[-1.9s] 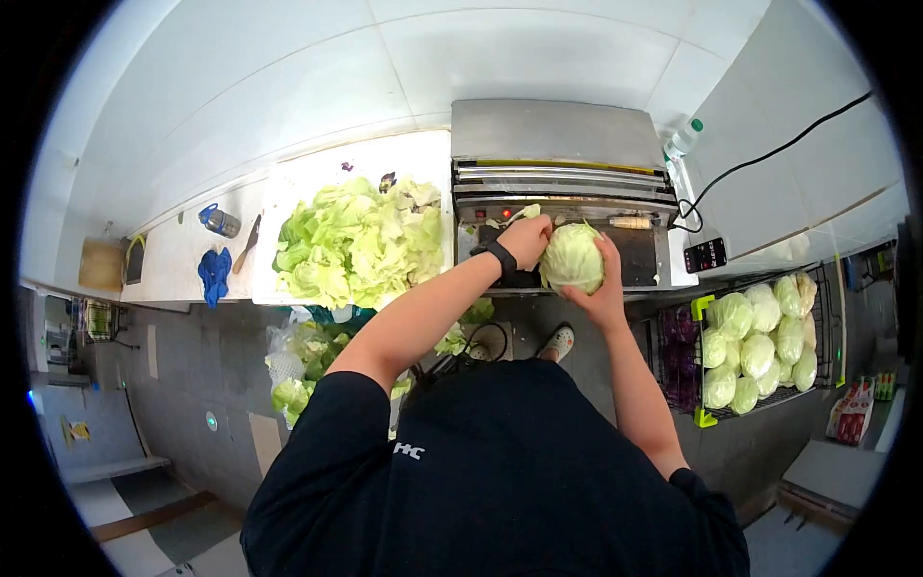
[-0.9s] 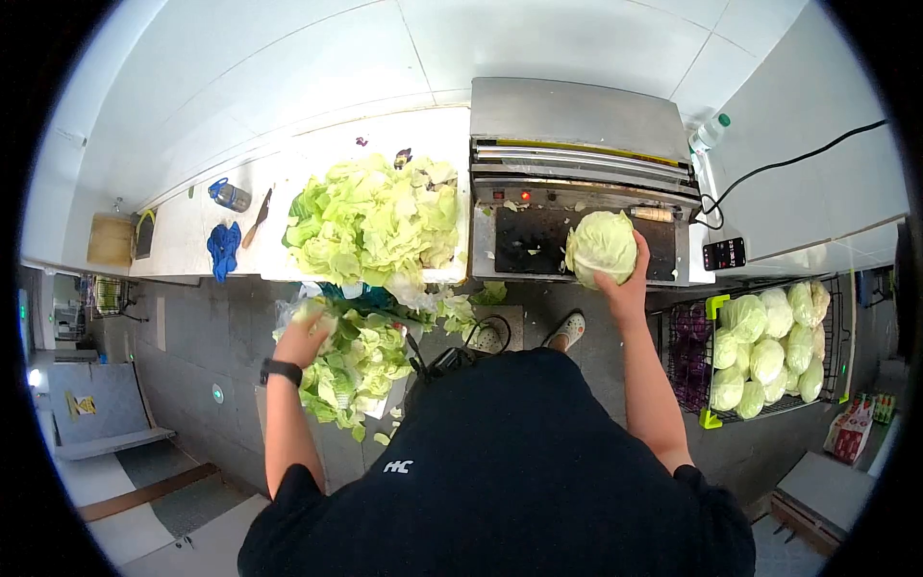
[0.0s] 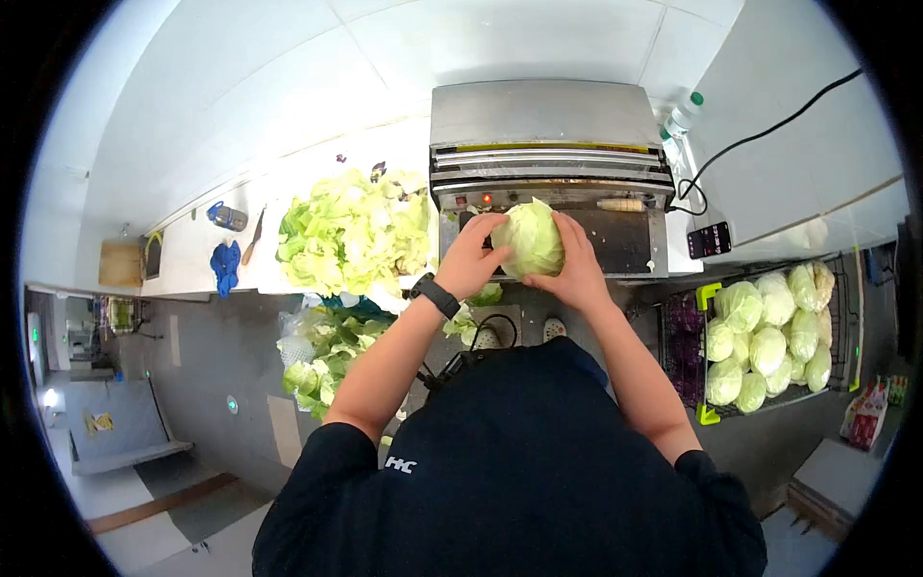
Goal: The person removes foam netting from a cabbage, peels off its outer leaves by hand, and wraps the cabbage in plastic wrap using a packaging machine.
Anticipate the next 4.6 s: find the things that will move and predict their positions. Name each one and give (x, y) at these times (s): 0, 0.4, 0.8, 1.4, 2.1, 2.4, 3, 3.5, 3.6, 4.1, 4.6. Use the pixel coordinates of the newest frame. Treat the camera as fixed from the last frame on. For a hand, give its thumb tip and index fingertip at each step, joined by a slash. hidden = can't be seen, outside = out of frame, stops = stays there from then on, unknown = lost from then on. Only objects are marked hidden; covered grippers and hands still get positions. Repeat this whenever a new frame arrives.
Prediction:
pale green cabbage head: (529, 241) (536, 245) (540, 240) (545, 235) (542, 233) (503, 231) (511, 228) (505, 242) stops
torn cabbage leaf piece: hidden hidden hidden hidden (581, 256) (562, 258) (792, 189) hidden hidden hidden hidden
left hand: (506, 246)/(506, 215) (530, 252)/(507, 211) (521, 227)/(522, 203) (521, 212)/(521, 192) (548, 231)/(517, 188) (503, 220)/(473, 197) (515, 219)/(476, 192) (512, 237)/(477, 189) (504, 235)/(476, 193) (483, 238)/(474, 219) (470, 242)/(470, 229)
right hand: (530, 276)/(558, 210) (563, 216)/(540, 192) (562, 219)/(548, 205) (570, 240)/(570, 221) (577, 260)/(574, 246) (562, 261)/(557, 247) (766, 209)/(747, 154) (523, 251)/(498, 193) (520, 260)/(499, 199) (517, 267)/(501, 206) unknown

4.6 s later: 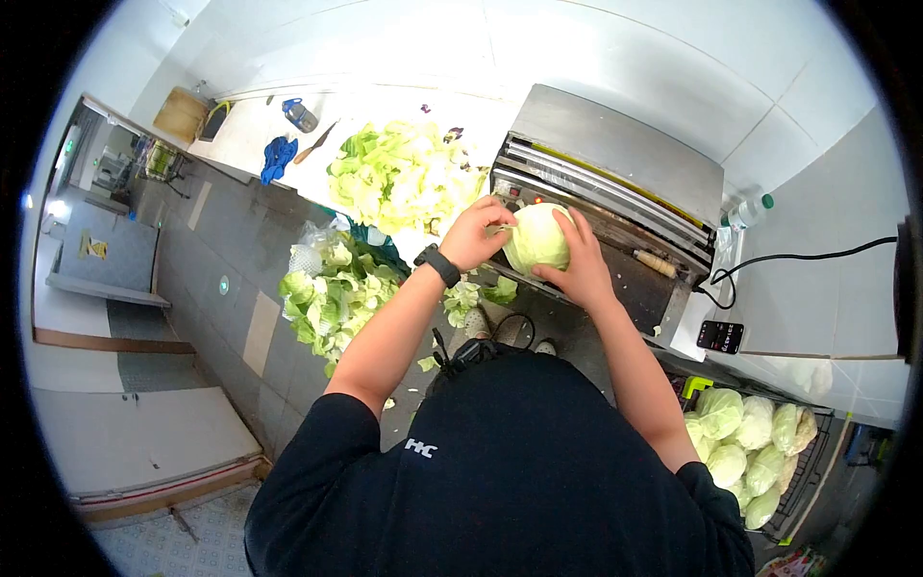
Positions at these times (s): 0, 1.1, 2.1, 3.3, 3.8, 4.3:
left hand: (506, 229)/(511, 217) (506, 235)/(510, 205) (505, 225)/(505, 204) (519, 233)/(508, 230) (507, 248)/(512, 233) (377, 247)/(363, 224)

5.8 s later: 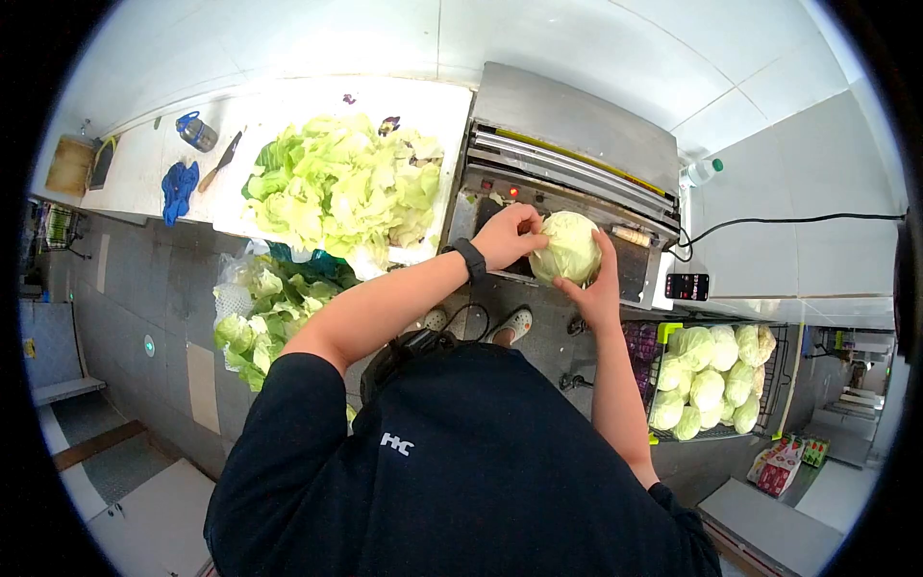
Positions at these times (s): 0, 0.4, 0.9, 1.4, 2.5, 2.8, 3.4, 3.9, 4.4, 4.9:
pale green cabbage head: (565, 248) (560, 256) (558, 258) (559, 258) (558, 256) (558, 256) (560, 253) (565, 253) (573, 254) (586, 255)
left hand: (541, 238)/(532, 232) (543, 243)/(538, 226) (535, 240)/(554, 223) (538, 237)/(546, 231) (539, 181)/(544, 174) (348, 220)/(351, 216) (535, 246)/(530, 235) (526, 242)/(533, 229) (506, 241)/(511, 235) (524, 257)/(543, 215)

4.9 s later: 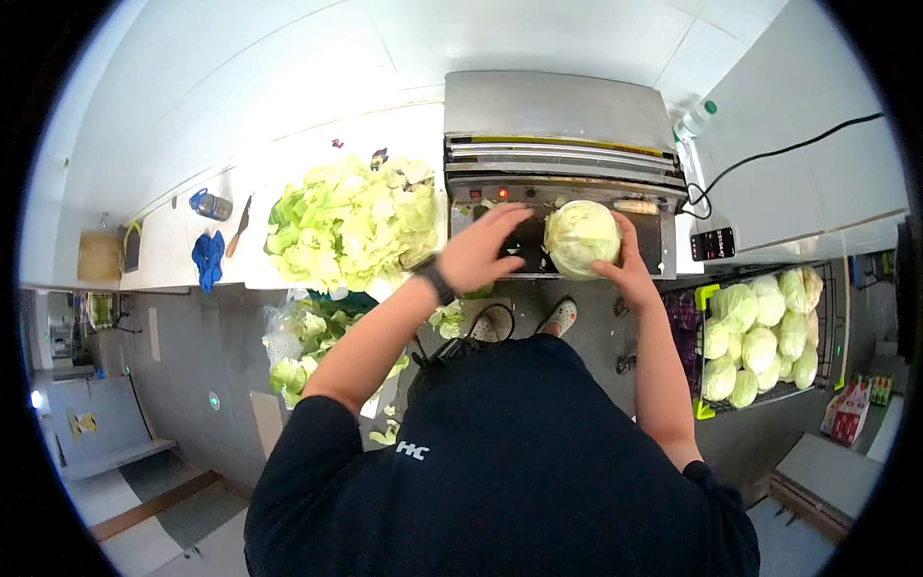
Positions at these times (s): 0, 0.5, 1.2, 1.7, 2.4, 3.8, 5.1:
pale green cabbage head: (583, 239) (587, 242) (589, 231) (565, 228) (553, 230) (567, 232) (567, 235)
large pale cabbage leaf: hidden hidden hidden hidden hidden (553, 196) (594, 184)
left hand: (514, 257)/(523, 211) (548, 250)/(563, 214) (521, 233)/(502, 230) (406, 298)/(399, 296) (539, 233)/(524, 207) (552, 205)/(539, 182) unknown
right hand: (591, 263)/(609, 208) (599, 263)/(611, 205) (600, 245)/(617, 204) (563, 252)/(597, 193) (564, 259)/(574, 194) (569, 235)/(581, 198) (586, 206)/(583, 204)

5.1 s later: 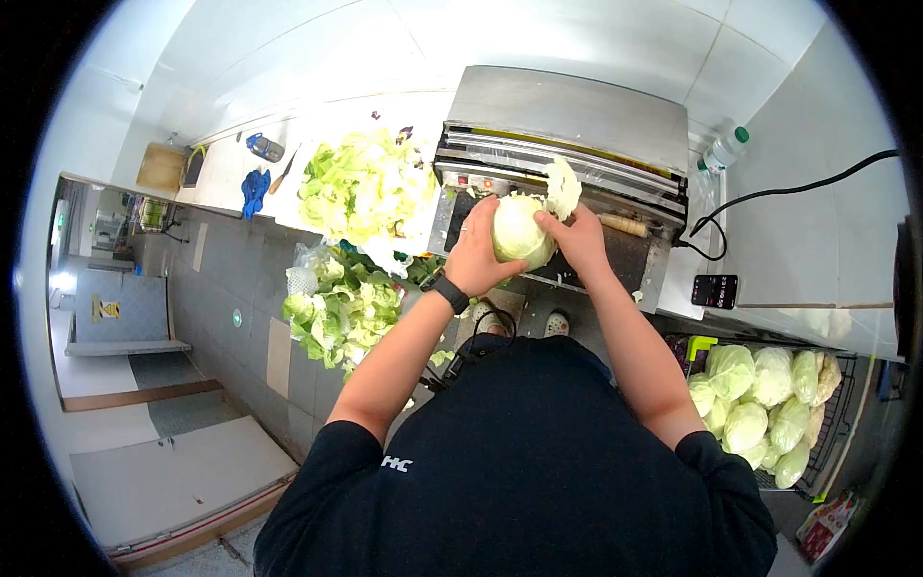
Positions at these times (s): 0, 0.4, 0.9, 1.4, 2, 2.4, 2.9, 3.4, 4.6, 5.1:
large pale cabbage leaf: (562, 188) (555, 175) (530, 195) (550, 208) (724, 97) hidden hidden hidden hidden hidden
right hand: (544, 207)/(551, 206) (550, 216)/(551, 199) (544, 224)/(538, 205) (563, 225)/(560, 211) (711, 151)/(731, 124) (377, 286)/(341, 251) (528, 273)/(538, 206) (526, 268)/(541, 204) (530, 253)/(550, 205) (539, 245)/(567, 208)

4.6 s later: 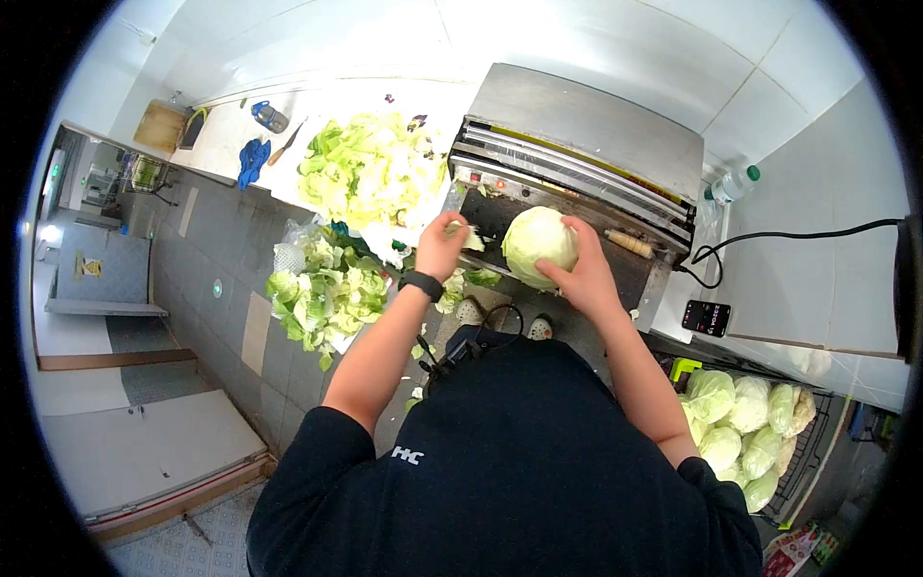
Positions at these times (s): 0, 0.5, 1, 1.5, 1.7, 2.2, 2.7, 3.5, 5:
pale green cabbage head: (539, 247) (549, 246) (554, 240) (555, 237) (551, 236) (542, 230) (552, 234) (557, 235) (309, 213)
left hand: (464, 226)/(460, 224) (437, 237)/(432, 204) (526, 241)/(540, 222) (524, 249)/(531, 240) (526, 253)/(534, 244) (502, 279)/(508, 269) (495, 303)/(510, 294) (430, 261)/(425, 237) (248, 282)/(212, 259)
right hand: (541, 261)/(566, 216) (550, 254)/(581, 221) (562, 234)/(584, 213) (563, 227)/(586, 207) (560, 226)/(583, 197) (549, 216)/(577, 196) (577, 221)/(588, 202) (559, 235)/(589, 211) (321, 197)/(325, 187)

